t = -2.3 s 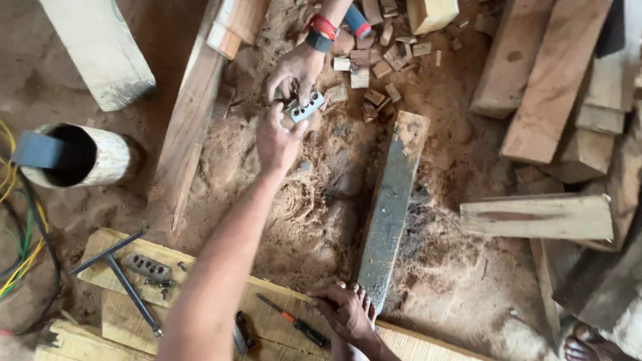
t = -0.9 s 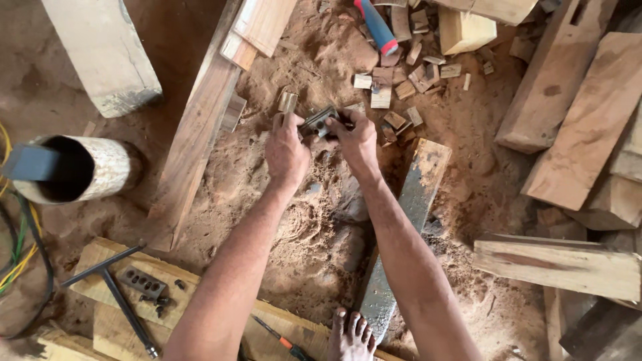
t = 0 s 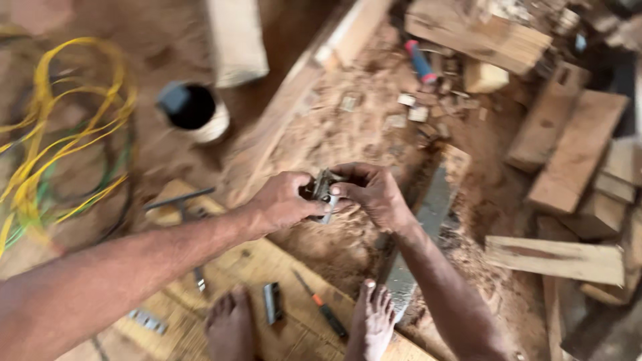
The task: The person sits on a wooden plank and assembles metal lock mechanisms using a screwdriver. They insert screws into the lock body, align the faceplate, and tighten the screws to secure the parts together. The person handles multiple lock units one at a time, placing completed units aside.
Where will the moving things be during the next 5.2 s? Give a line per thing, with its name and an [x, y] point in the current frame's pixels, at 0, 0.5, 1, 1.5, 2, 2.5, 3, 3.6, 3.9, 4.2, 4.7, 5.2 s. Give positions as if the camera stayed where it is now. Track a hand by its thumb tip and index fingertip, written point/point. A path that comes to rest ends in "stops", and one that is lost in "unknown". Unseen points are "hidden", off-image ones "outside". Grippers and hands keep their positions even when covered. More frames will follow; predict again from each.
metal lock body with holes: [323, 196] [300, 231] [304, 248] [299, 254] [292, 247] [248, 245] [251, 265] [269, 280] [269, 281] [266, 279] [268, 273] [271, 256]
left hand: [326, 213]/[316, 200] [303, 242]/[302, 221] [305, 260]/[304, 238] [299, 264]/[300, 241] [292, 257]/[293, 235] [237, 259]/[249, 230] [242, 273]/[243, 253] [258, 271]/[265, 270] [262, 274]/[265, 269] [260, 275]/[261, 267] [256, 272]/[264, 261] [272, 268]/[270, 247]
right hand: [330, 184]/[327, 167] [304, 219]/[298, 203] [316, 242]/[307, 217] [311, 254]/[301, 224] [319, 246]/[313, 221] [307, 258]/[300, 242] [293, 268]/[288, 247] [288, 275]/[284, 254] [289, 275]/[285, 254] [288, 275]/[283, 254] [288, 272]/[282, 251] [289, 266]/[286, 240]

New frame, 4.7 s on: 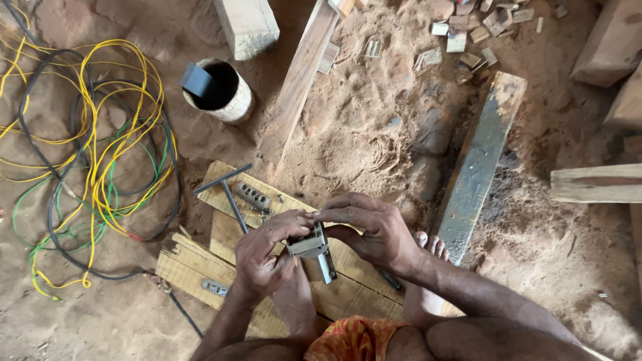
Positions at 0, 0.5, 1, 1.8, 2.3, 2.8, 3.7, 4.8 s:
metal lock body with holes: [307, 241] [308, 223] [317, 212] [337, 214] [338, 217] [336, 221] [335, 223] [271, 242]
left hand: [296, 240]/[301, 229] [312, 235]/[306, 214] [323, 232]/[317, 206] [342, 221]/[339, 198] [342, 223]/[339, 202] [346, 238]/[339, 209] [351, 234]/[343, 213] [279, 246]/[267, 233]
right hand: [328, 237]/[317, 216] [328, 231]/[320, 205] [332, 235]/[323, 183] [346, 248]/[335, 186] [344, 244]/[336, 188] [345, 248]/[334, 192] [343, 256]/[328, 197] [347, 229]/[343, 223]

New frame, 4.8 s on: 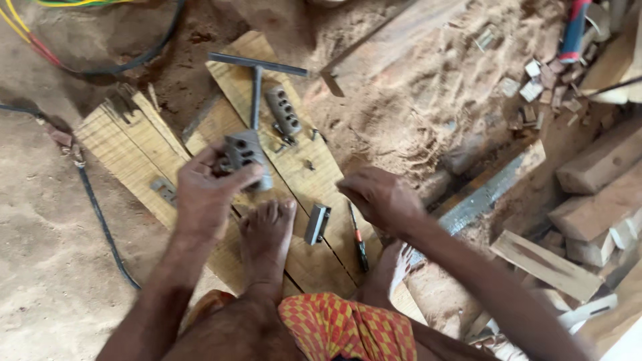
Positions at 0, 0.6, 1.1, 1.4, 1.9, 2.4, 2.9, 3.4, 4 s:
metal lock body with holes: [247, 160] [274, 177] [286, 166] [286, 169] [293, 170] [301, 164] [302, 163] [306, 159] [306, 156]
small metal screw: [309, 165] [314, 174] [329, 181] [331, 187] [320, 175] [311, 167] [312, 164] [316, 164] [318, 160]
left hand: [258, 172]/[242, 146] [281, 188]/[272, 164] [296, 176]/[286, 151] [295, 178]/[285, 156] [302, 183]/[291, 155] [314, 180]/[297, 156] [314, 177]/[301, 156] [318, 171]/[303, 150] [317, 164]/[302, 142]
right hand: [338, 190]/[335, 182] [302, 172]/[313, 164] [311, 169]/[311, 163] [308, 171]/[306, 166] [324, 178]/[322, 172] [317, 174]/[315, 165] [319, 170]/[319, 163] [320, 166]/[321, 165] [323, 160]/[325, 156]

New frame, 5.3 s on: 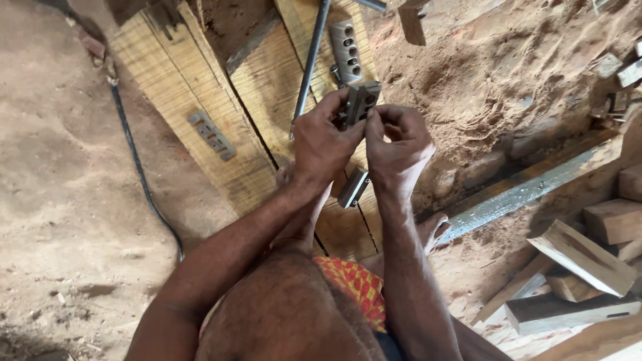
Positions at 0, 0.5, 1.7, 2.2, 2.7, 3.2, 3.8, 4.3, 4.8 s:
metal lock body with holes: [361, 103] [358, 107] [364, 111] [364, 110] [365, 113] [366, 113] [361, 118] [348, 130] [338, 146]
green and orange screwdriver: [397, 209] [397, 209] [397, 209] [397, 209] [397, 209] [397, 209] [397, 209] [397, 209] [413, 204]
left hand: [379, 107]/[360, 79] [374, 109]/[357, 82] [378, 124]/[363, 100] [379, 122]/[363, 97] [379, 126]/[361, 100] [376, 129]/[362, 106] [374, 132]/[359, 109] [357, 145]/[344, 119] [347, 154]/[339, 131]
right hand: [372, 98]/[375, 103] [369, 107]/[374, 107] [380, 112]/[382, 108] [382, 111]/[383, 107] [385, 109]/[386, 109] [383, 113]/[385, 113] [379, 115]/[383, 114] [394, 199]/[399, 194] [386, 211]/[401, 198]

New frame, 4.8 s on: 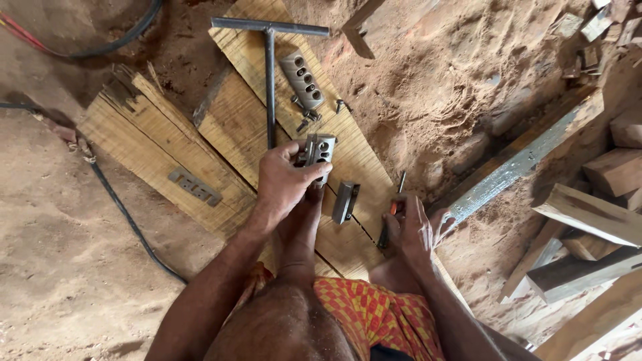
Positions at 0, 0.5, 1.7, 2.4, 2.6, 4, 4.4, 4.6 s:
metal lock body with holes: [319, 158] [319, 154] [318, 151] [323, 147] stops
green and orange screwdriver: [392, 210] [377, 202] [373, 184] [387, 184] [385, 184] [390, 177] [393, 169] [392, 177]
left hand: [329, 165]/[317, 144] [332, 161]/[312, 134] stops
right hand: [382, 209]/[394, 194] [373, 209]/[372, 183] [370, 188]/[353, 167] [380, 179]/[362, 163] [378, 179]/[364, 160] [379, 172]/[378, 167] [377, 164]/[384, 169] [382, 174]/[384, 173]

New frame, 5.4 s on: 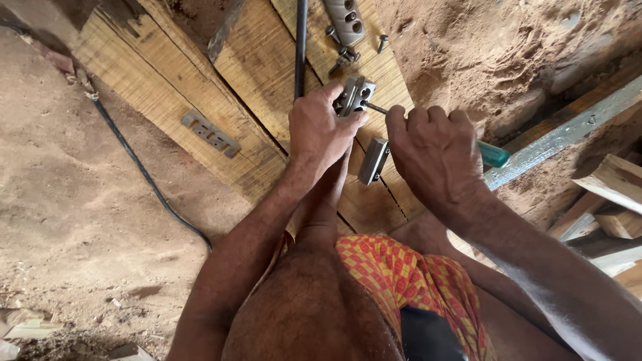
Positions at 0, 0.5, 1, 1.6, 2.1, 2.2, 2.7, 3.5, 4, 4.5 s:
green and orange screwdriver: [436, 131] [439, 128] [435, 131] [435, 133] [437, 132] [435, 134] [434, 134] [431, 135] [436, 134] [421, 126]
left hand: [369, 111]/[342, 79] [368, 115]/[352, 87] [371, 112]/[345, 77] [373, 109]/[345, 76] [372, 112]/[347, 80] [369, 112]/[347, 82] [367, 112]/[349, 79] [372, 110]/[355, 79] [368, 109]/[352, 75] [359, 116]/[348, 89]
right hand: [409, 131]/[414, 131] [408, 123]/[415, 127] [403, 120]/[404, 115] [401, 120]/[404, 118] [394, 115]/[396, 113] [393, 115]/[396, 115] [392, 112]/[391, 108] [390, 109]/[386, 108] [371, 109]/[378, 111] [441, 83]/[422, 79]

